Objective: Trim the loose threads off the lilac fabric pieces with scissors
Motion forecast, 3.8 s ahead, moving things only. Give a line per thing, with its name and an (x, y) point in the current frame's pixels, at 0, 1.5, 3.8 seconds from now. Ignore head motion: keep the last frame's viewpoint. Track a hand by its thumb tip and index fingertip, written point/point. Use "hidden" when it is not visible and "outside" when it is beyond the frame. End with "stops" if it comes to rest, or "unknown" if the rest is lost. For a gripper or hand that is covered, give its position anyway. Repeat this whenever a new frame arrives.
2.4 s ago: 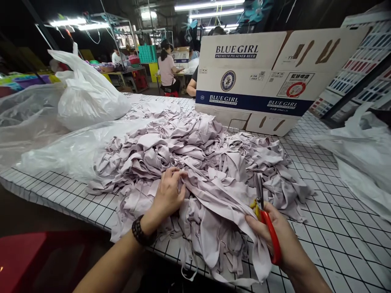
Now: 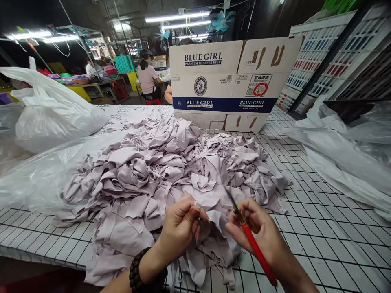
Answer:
red and yellow handled scissors: (242, 221) (225, 233) hidden
lilac fabric piece: (206, 232) (203, 241) hidden
left hand: (201, 204)/(202, 222) (205, 216)/(208, 236) (147, 138)/(145, 135)
right hand: (222, 223)/(237, 220) (222, 235)/(239, 237) unknown

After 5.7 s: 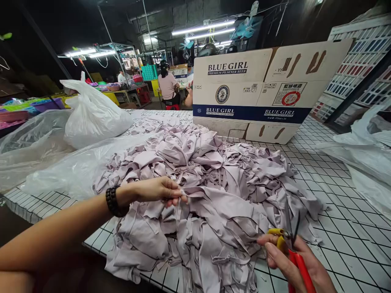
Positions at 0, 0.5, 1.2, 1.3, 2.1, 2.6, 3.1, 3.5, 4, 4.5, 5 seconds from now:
red and yellow handled scissors: hidden (265, 226) (264, 234) (261, 244) (247, 244) (245, 249) (245, 252) (244, 252) (243, 252) (240, 251) (263, 256)
lilac fabric piece: (220, 208) (223, 227) (235, 219) (235, 222) (231, 224) (229, 227) (229, 228) (229, 228) (227, 227) (227, 227) (231, 230)
left hand: (187, 197)/(185, 205) (247, 225)/(254, 248) (226, 216)/(228, 238) (227, 218)/(228, 238) (227, 228)/(223, 249) (227, 228)/(231, 252) (225, 229)/(229, 252) (224, 229)/(227, 252) (224, 229)/(227, 253) (223, 230)/(224, 253) (220, 229)/(220, 251)

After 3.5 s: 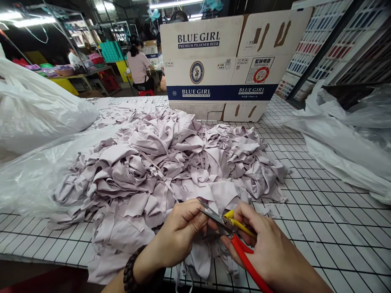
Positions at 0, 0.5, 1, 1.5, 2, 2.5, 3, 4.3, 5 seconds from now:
red and yellow handled scissors: (230, 227) (229, 227) (226, 227) (246, 227) (230, 234) (229, 234) (228, 235) (237, 218) (311, 164)
lilac fabric piece: (214, 210) (212, 210) (212, 210) (216, 212) (217, 214) (217, 214) (216, 214) (208, 205) (252, 264)
left hand: (209, 212)/(214, 233) (209, 213)/(214, 234) (208, 214)/(212, 235) (205, 214)/(207, 234) (211, 223)/(214, 240) (212, 222)/(217, 242) (211, 222)/(214, 241) (195, 220)/(208, 209) (245, 226)/(243, 246)
right hand: (227, 237)/(240, 235) (227, 233)/(243, 234) (218, 239)/(238, 236) (235, 230)/(251, 234) (227, 242)/(243, 240) (227, 239)/(245, 242) (222, 240)/(246, 244) (216, 230)/(228, 225) (275, 177)/(276, 181)

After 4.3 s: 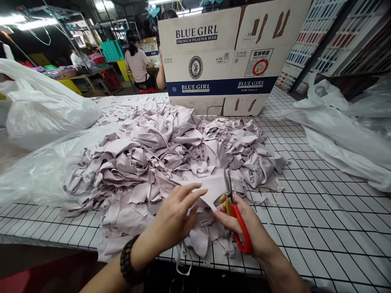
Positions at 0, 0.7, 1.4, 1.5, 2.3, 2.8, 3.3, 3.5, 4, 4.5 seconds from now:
red and yellow handled scissors: (232, 202) (296, 147) (259, 174) (254, 174) (252, 175) (254, 202) (248, 155) (233, 179) (240, 203) (238, 208)
lilac fabric piece: (205, 191) (240, 234) (223, 208) (226, 213) (232, 229) (231, 191) (236, 202) (215, 204) (213, 209) (212, 214)
left hand: (192, 204)/(204, 194) (233, 202)/(233, 220) (208, 188)/(209, 197) (222, 193)/(222, 196) (250, 213)/(245, 226) (256, 207)/(263, 216) (252, 232)/(256, 260) (217, 183)/(224, 202) (215, 196)/(219, 210) (217, 201)/(221, 213)
right hand: (212, 213)/(223, 209) (264, 160)/(266, 165) (242, 195)/(248, 185) (243, 200)/(246, 188) (241, 196)/(244, 183) (238, 204)/(245, 200) (225, 175)/(232, 161) (220, 194)/(223, 181) (233, 211)/(248, 206) (234, 214)/(248, 208)

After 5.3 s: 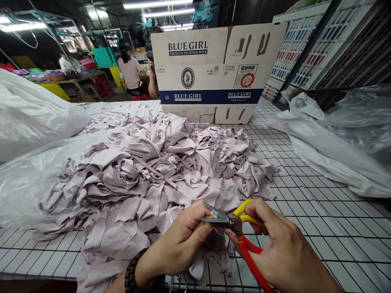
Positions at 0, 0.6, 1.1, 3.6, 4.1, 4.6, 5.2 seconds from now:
red and yellow handled scissors: (236, 225) (238, 232) (236, 232) hidden (232, 193) (205, 187) (216, 161)
lilac fabric piece: hidden hidden hidden (152, 143) (164, 182) (167, 198) (184, 178)
left hand: (212, 222)/(222, 235) (213, 230)/(220, 245) (211, 224)/(218, 242) (150, 144)/(154, 141) (183, 217)/(196, 211) (178, 230)/(190, 227) (198, 222)/(192, 205)
right hand: (230, 229)/(242, 222) (233, 238)/(243, 233) (228, 234)/(248, 239) unknown

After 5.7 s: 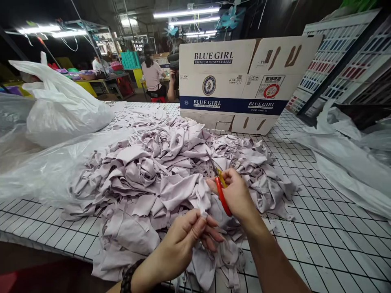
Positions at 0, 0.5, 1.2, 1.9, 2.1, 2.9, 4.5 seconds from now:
red and yellow handled scissors: (219, 178) (224, 199) (229, 227) (229, 230) (229, 230) (240, 228) hidden
lilac fabric piece: (192, 194) (190, 193) (192, 194) (192, 194) (191, 194) (192, 195) (290, 238)
left hand: (208, 218)/(217, 228) (205, 208)/(215, 227) (211, 215)/(207, 233) (212, 217)/(218, 235) (209, 216)/(216, 235) (210, 215)/(213, 236) (236, 248)/(228, 216)
right hand: (207, 182)/(223, 180) (207, 204)/(214, 200) (227, 231)/(238, 227) (227, 234)/(245, 239) stops

